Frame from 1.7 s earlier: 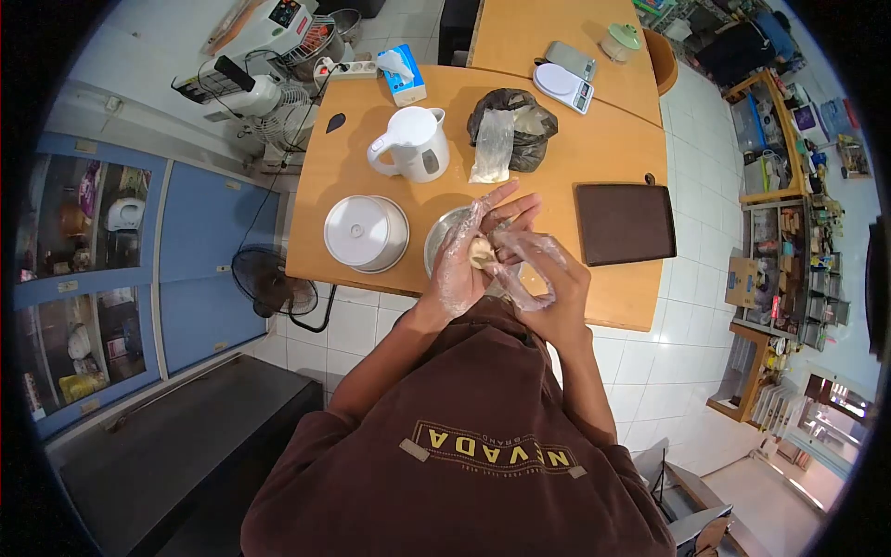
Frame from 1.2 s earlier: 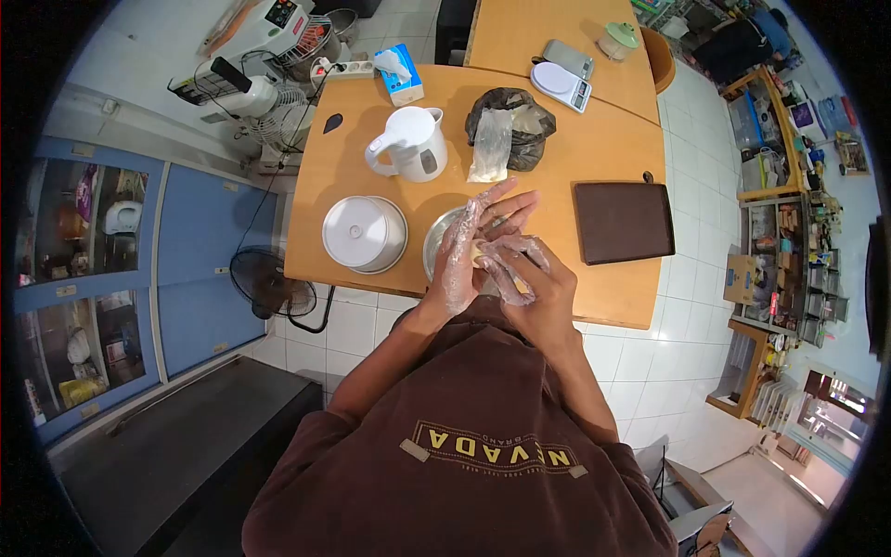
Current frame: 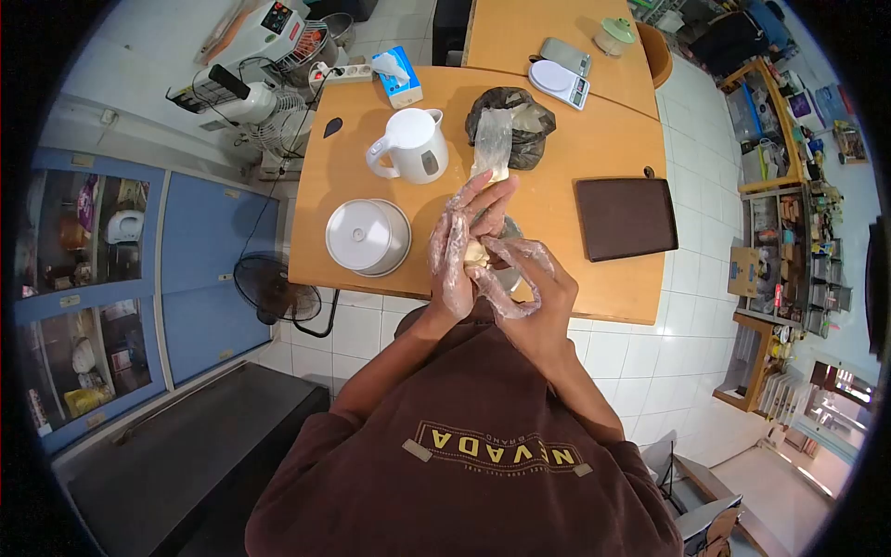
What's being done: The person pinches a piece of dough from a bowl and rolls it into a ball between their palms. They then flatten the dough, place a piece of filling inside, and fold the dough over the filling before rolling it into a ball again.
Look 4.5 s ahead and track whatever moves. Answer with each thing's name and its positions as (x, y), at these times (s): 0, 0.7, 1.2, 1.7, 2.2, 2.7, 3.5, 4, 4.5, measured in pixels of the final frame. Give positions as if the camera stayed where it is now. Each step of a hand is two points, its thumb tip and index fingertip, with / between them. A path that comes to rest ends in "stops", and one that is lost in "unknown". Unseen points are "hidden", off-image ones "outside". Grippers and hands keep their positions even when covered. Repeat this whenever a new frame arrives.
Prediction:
left hand: (454, 215)/(480, 173) (465, 218)/(499, 181) (473, 228)/(498, 179) (475, 227)/(498, 184) (469, 208)/(496, 174) (478, 211)/(504, 181) (470, 209)/(503, 190) (473, 208)/(500, 188) (484, 208)/(512, 193)
right hand: (481, 272)/(492, 242) (490, 283)/(503, 257) (489, 286)/(498, 262) (492, 276)/(495, 259) (491, 280)/(499, 248) (496, 279)/(507, 254) (499, 279)/(501, 253) (503, 283)/(500, 252) (516, 289)/(502, 253)

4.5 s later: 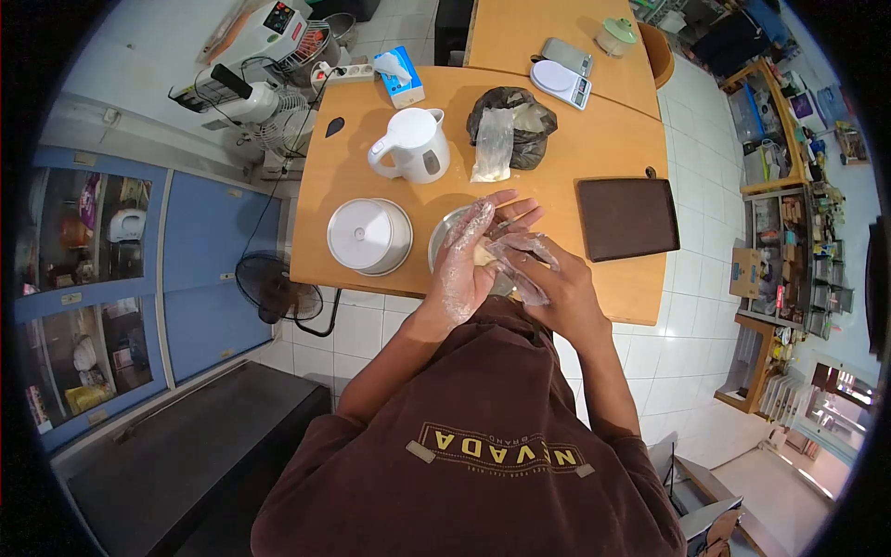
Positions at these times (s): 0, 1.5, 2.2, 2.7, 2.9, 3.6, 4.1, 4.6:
small pale dough ball: (483, 253) (476, 254) (480, 249) (477, 242) (476, 239) (488, 256) (513, 265) (506, 277)
left hand: (484, 207)/(513, 192) (472, 204)/(501, 190) (479, 205)/(509, 189) (473, 198)/(506, 185) (465, 194)/(501, 180) (437, 214)/(463, 146) (464, 267)/(496, 151) (405, 301)/(481, 146)
right hand: (516, 288)/(502, 252) (505, 287)/(495, 251) (506, 267)/(508, 240) (496, 277)/(492, 248) (494, 275)/(487, 247) (523, 249)/(501, 155) (572, 230)/(524, 148) (578, 270)/(528, 152)

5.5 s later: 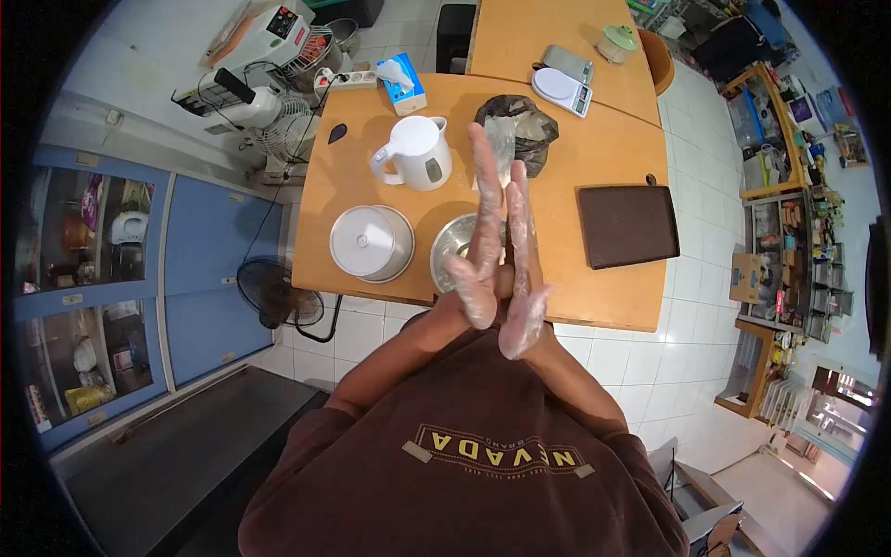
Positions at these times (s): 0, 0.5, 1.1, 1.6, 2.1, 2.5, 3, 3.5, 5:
small pale dough ball: (504, 281) (537, 282) (508, 279) (527, 294) hidden hidden hidden hidden hidden
left hand: (449, 290)/(478, 147) (490, 321)/(522, 173) (477, 249)/(492, 147) (520, 258)/(513, 166) (468, 263)/(511, 156) (492, 235)/(501, 143) (480, 243)/(492, 169) (474, 274)/(479, 183) (488, 234)/(505, 150)
right hand: (557, 285)/(514, 176) (625, 263)/(577, 149) (558, 282)/(522, 175) (555, 284)/(539, 173) (521, 282)/(516, 204) (546, 272)/(536, 192) (531, 312)/(515, 234) (540, 283)/(516, 209) (552, 271)/(530, 191)

